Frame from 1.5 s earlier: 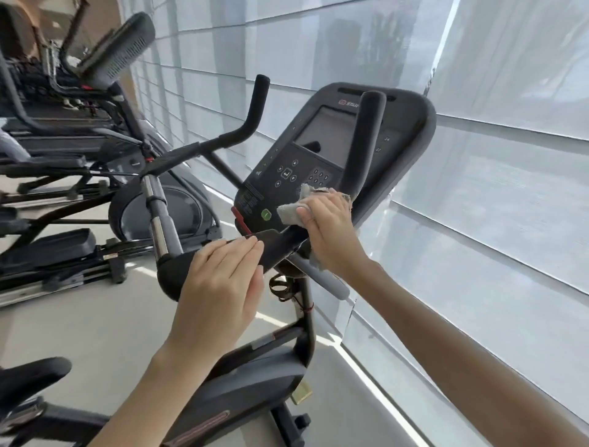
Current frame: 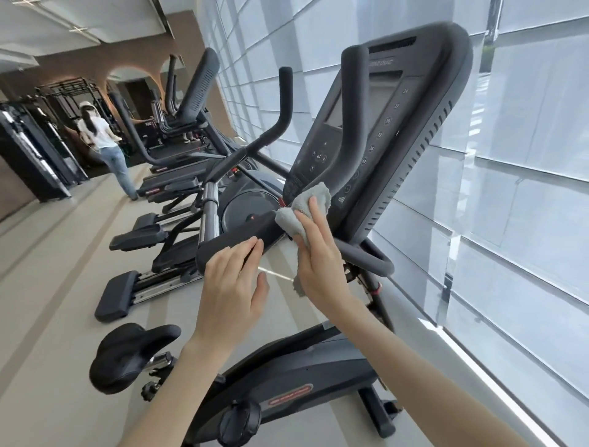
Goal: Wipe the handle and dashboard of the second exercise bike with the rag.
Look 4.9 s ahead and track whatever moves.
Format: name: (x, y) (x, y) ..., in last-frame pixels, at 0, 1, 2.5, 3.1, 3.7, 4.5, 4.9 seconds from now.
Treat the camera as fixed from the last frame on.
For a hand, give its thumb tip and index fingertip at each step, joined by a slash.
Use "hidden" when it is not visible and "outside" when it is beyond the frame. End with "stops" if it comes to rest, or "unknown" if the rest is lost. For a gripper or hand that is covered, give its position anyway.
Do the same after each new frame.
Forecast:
light grey rag: (303, 214) (270, 193) (289, 206) (204, 251) (263, 217) (256, 210) (227, 236)
left hand: (258, 269)/(256, 242) (209, 279)/(223, 261) (191, 254)/(214, 239) (187, 256)/(209, 242) (201, 247)/(218, 238) (199, 240)/(211, 230) (201, 238)/(211, 232)
right hand: (301, 234)/(296, 209) (266, 177)/(273, 189) (282, 200)/(285, 200) (202, 247)/(210, 243) (264, 203)/(266, 217) (255, 198)/(268, 207) (226, 229)/(237, 239)

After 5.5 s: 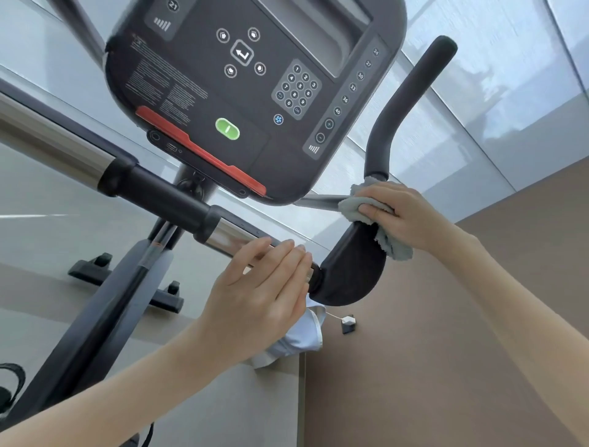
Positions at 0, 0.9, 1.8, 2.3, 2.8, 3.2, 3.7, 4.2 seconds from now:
light grey rag: (373, 212) (385, 218) (404, 265) (366, 265) (388, 226) (383, 252) (361, 280) (357, 274)
left hand: (299, 272)/(302, 253) (308, 297)/(307, 264) (300, 311)/(306, 270) (298, 310)/(308, 271) (298, 313)/(304, 270) (289, 316)/(306, 272) (252, 316)/(278, 270) (215, 278)/(238, 231)
right hand: (362, 205)/(358, 209) (386, 211)/(376, 195) (418, 263)/(404, 245) (366, 278)/(355, 263) (395, 224)/(391, 204) (387, 259)/(382, 237) (338, 293)/(351, 271) (366, 278)/(358, 249)

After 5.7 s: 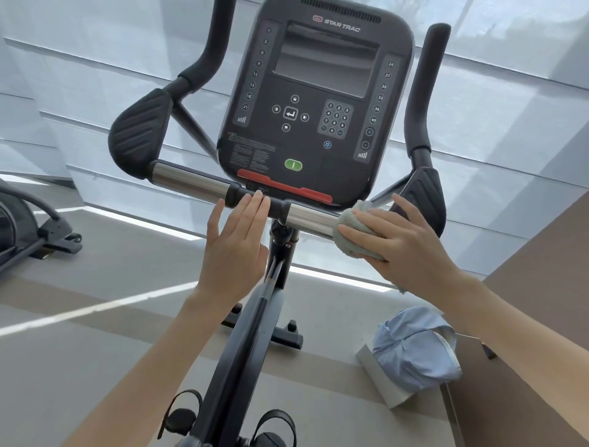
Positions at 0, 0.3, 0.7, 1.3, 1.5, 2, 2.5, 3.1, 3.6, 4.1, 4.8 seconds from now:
light grey rag: (357, 234) (298, 217) (316, 219) (351, 230) (299, 219) (265, 212) (293, 218) (309, 221) (260, 212) (345, 233) (279, 210)
left hand: (256, 237)/(261, 201) (234, 251)/(234, 209) (245, 263)/(245, 224) (253, 258)/(250, 214) (247, 255)/(245, 213) (222, 246)/(214, 209) (235, 250)/(231, 209) (248, 244)/(246, 201) (223, 249)/(217, 206) (273, 252)/(273, 206) (246, 249)/(243, 205)
right hand: (362, 239)/(344, 226) (297, 223)/(286, 207) (323, 226)/(308, 206) (349, 241)/(343, 213) (293, 229)/(292, 198) (231, 189)/(243, 190) (268, 195)/(277, 204) (309, 232)/(311, 196) (229, 197)/(244, 191) (326, 220)/(329, 216) (284, 220)/(271, 188)

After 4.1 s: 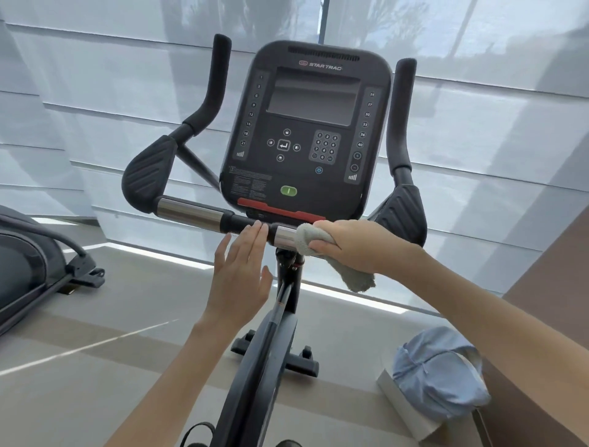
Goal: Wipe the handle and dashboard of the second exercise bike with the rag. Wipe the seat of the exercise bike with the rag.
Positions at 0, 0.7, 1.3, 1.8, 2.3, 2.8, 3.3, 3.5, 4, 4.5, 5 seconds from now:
light grey rag: (329, 250) (269, 233) (300, 243) (332, 257) outside outside outside outside outside outside outside
left hand: (265, 272)/(262, 230) (239, 271)/(235, 231) (251, 266)/(247, 224) (261, 290)/(258, 246) outside/(314, 443) outside outside outside outside outside outside
right hand: (309, 239)/(315, 235) (274, 242)/(260, 213) (278, 231)/(281, 227) (346, 266)/(329, 242) outside/(405, 426) outside outside outside outside outside outside

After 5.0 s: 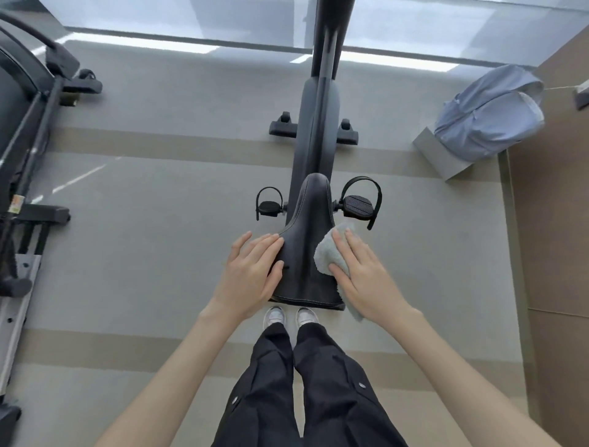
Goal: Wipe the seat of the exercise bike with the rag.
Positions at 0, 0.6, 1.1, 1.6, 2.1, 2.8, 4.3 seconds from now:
light grey rag: (335, 256) (308, 198) (330, 251) (305, 200) (305, 247) (312, 203) (338, 262)
left hand: (278, 257)/(277, 240) (275, 254)/(277, 241) (272, 258)/(273, 244) (267, 261)/(269, 245) (259, 268)/(261, 249) (277, 265)/(276, 248) (291, 255)/(290, 239)
right hand: (331, 263)/(336, 229) (296, 184)/(296, 171) (327, 255)/(332, 222) (291, 190)/(293, 180) (291, 262)/(291, 235) (304, 188)/(315, 164) (338, 259)/(343, 230)

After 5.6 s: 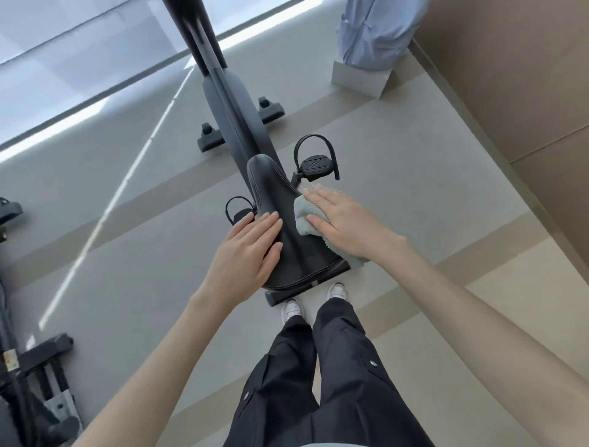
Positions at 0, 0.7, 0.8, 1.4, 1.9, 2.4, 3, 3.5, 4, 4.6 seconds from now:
light grey rag: (314, 218) (317, 215) (332, 219) (279, 247) (290, 245) (276, 205) (312, 235) (293, 204) (338, 228) (331, 243)
left hand: (278, 242)/(276, 225) (281, 236)/(279, 223) (281, 236)/(279, 223) (226, 293)/(215, 269) (237, 295)/(230, 271) (261, 289)/(260, 266) (252, 284)/(258, 265) (274, 264)/(270, 239) (288, 238)/(284, 215) (272, 247)/(287, 222)
right hand: (309, 213)/(304, 186) (314, 216)/(304, 190) (332, 230)/(324, 200) (275, 281)/(258, 257) (295, 277)/(272, 259) (273, 220)/(256, 194) (302, 261)/(294, 233) (270, 185)/(273, 155) (334, 233)/(332, 203) (336, 231)/(353, 214)

